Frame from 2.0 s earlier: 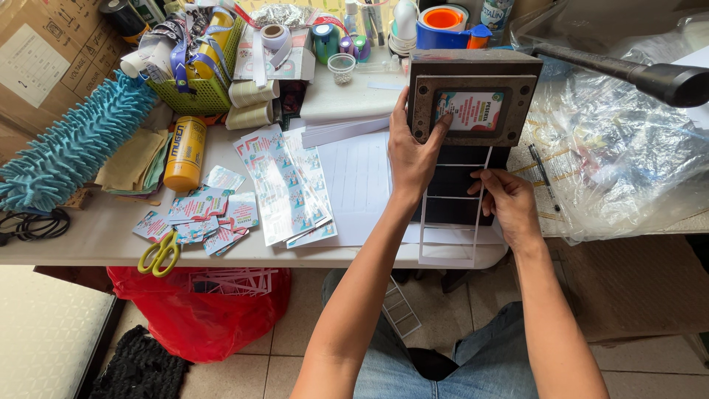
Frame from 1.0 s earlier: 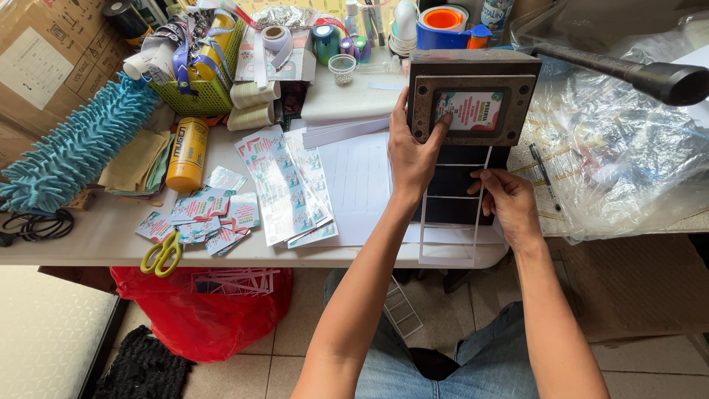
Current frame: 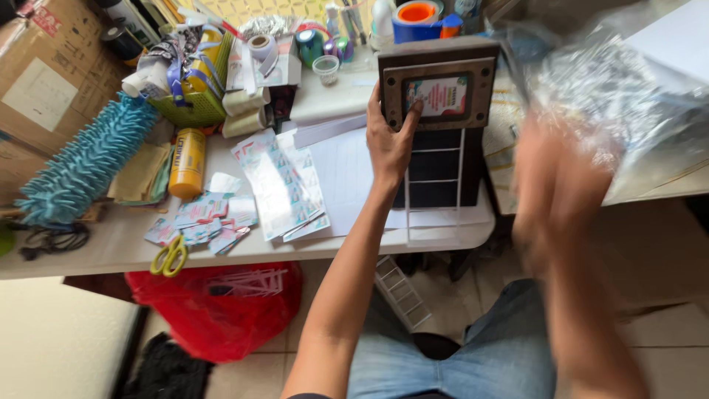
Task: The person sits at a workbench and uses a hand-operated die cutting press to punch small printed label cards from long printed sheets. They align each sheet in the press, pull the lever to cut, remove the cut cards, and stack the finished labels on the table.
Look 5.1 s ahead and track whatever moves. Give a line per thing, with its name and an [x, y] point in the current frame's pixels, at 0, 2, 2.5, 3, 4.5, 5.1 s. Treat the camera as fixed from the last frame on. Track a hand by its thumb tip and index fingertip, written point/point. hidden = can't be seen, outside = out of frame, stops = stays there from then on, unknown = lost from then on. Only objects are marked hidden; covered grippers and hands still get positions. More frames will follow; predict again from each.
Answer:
single cut label card: [436, 96] [429, 110] [381, 288] [201, 209] hidden hidden
bunch of cut label cards: [204, 211] [204, 211] [204, 211] [203, 208] [181, 190] [323, 262]
left hand: [417, 104]/[381, 80] [441, 267]/[444, 255] [365, 287]/[383, 286] [196, 216]/[188, 204] [201, 199]/[197, 188] [330, 268]/[323, 243]
right hand: [543, 160]/[530, 167] [432, 136]/[430, 106] [400, 286]/[384, 278] [398, 342]/[390, 323] [404, 339]/[396, 326] [361, 255]/[357, 247]

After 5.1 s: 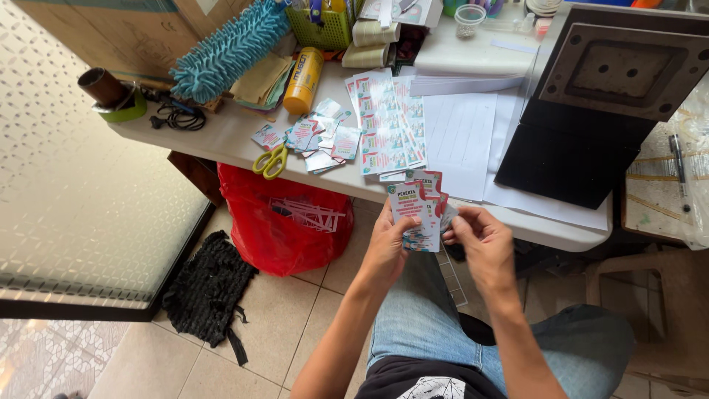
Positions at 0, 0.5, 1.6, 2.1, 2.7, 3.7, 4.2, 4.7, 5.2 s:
bunch of cut label cards: [418, 211] [425, 252] [320, 137] stops
long printed label sheet: [379, 122] [379, 122] [379, 122] [379, 122] [371, 113] [465, 257] [545, 149] outside [553, 6]
left hand: [419, 219]/[417, 194] [430, 253]/[445, 240] [306, 140]/[280, 117] [375, 171]/[388, 154] [346, 148]/[346, 140] [392, 211]/[387, 212] [509, 215]/[513, 185] outside outside
right hand: [454, 217]/[450, 209] [433, 293]/[441, 229] [441, 298]/[440, 260] [464, 302]/[463, 271] [468, 305]/[468, 274] [603, 264]/[551, 255] [589, 240]/[589, 218] [663, 168]/[662, 151] [660, 61]/outside

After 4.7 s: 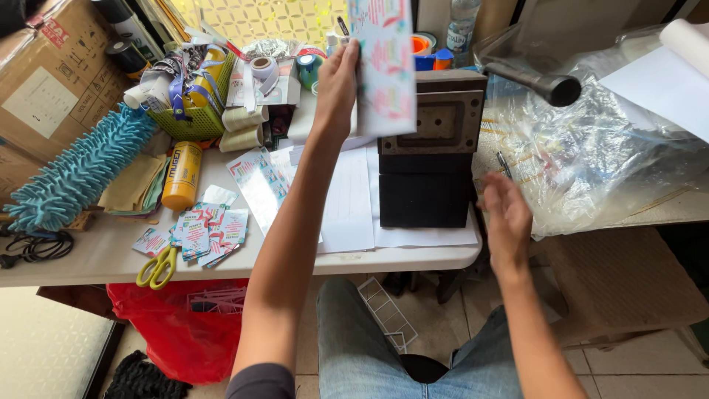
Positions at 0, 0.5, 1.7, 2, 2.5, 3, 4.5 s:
black die cutting press: [430, 151] [432, 152] [458, 152] stops
long printed label sheet: [383, 44] [378, 75] [397, 62] [321, 113] [336, 215] [329, 215] [329, 215]
bundle of white ribbon strips: [352, 143] [352, 143] [352, 143] [352, 143] [352, 143] [337, 146] [318, 148]
left hand: [353, 38]/[368, 47] [372, 51]/[398, 54] [378, 53]/[398, 59] [307, 116]/[325, 125] [330, 212]/[320, 218] [359, 157]/[344, 140] [374, 125]/[375, 109]
right hand: [490, 187]/[489, 171] [454, 110]/[506, 60] [493, 98]/[488, 100] [488, 102]/[484, 102] [491, 106]/[485, 107] [498, 110]/[491, 107] [503, 118]/[499, 121]

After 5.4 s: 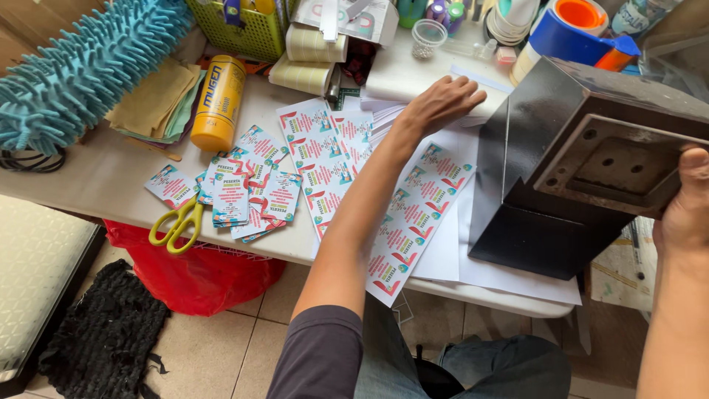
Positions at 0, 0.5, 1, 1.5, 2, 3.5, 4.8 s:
bundle of white ribbon strips: [415, 117] [412, 119] [426, 111] [431, 105] [426, 116] hidden [416, 82]
left hand: [475, 99]/[478, 93] [393, 117]/[367, 108] [431, 135]/[403, 106] [427, 101]/[433, 101] [432, 112]/[447, 100] unknown
right hand: [692, 163]/[659, 145] [677, 160]/[656, 147] [682, 158]/[656, 127] [687, 159]/[689, 127] [680, 163]/outside [658, 155]/outside [651, 157]/outside

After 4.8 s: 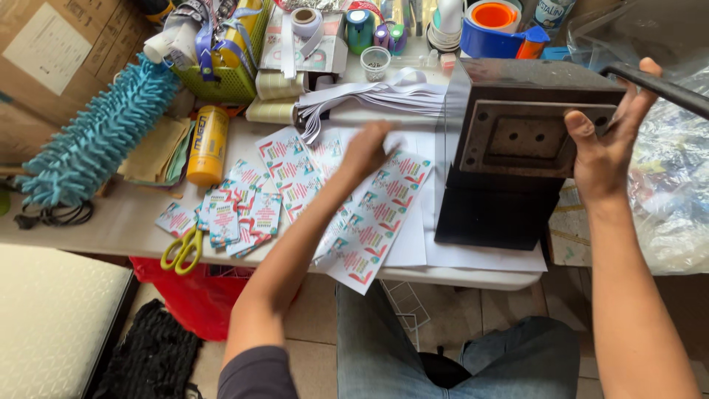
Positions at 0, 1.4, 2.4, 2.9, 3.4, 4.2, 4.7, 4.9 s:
black die cutting press: [515, 164] [511, 160] [524, 169] [527, 179] [530, 184] [520, 187] [508, 178] [511, 180]
left hand: [404, 139]/[399, 118] [452, 96]/[445, 73] [446, 112]/[448, 96] [449, 120]/[450, 107] [450, 121]/[452, 114] [448, 114]/[453, 115] [444, 118]/[438, 117] [431, 165]/[425, 148]
right hand: [571, 124]/[644, 71] [579, 131]/[550, 125] [572, 137]/[545, 131] [570, 148]/[545, 142] [570, 153]/[547, 147] [558, 145]/[537, 139] [575, 120]/[547, 113] [588, 168]/[557, 151]

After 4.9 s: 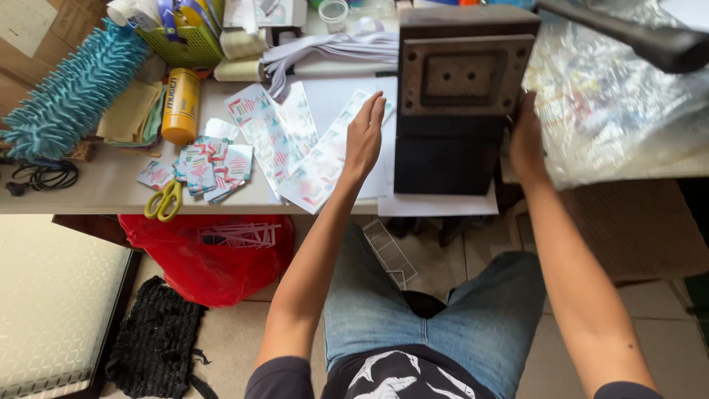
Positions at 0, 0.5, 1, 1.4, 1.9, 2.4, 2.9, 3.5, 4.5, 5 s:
black die cutting press: [456, 105] [441, 108] [432, 110] [429, 108] [457, 106] stops
long printed label sheet: [327, 153] [327, 153] [327, 153] [327, 153] [327, 153] [327, 153] [299, 144] [437, 202] [427, 178] outside
left hand: [383, 99]/[381, 88] [390, 160]/[385, 155] [391, 170]/[381, 158] [385, 172]/[375, 159] [397, 164]/[390, 146] [311, 218]/[332, 224] [285, 219]/[299, 219] [408, 305]/[421, 304] [407, 251]/[416, 240] [409, 7]/outside
right hand: [526, 87]/[502, 78] [468, 173]/[483, 144] [468, 177]/[478, 144] [470, 175]/[477, 143] [485, 166]/[498, 141] [470, 280]/[469, 255] [429, 281]/[422, 265] [443, 223]/[433, 222] [488, 258]/[471, 242] [485, 231]/[467, 219]

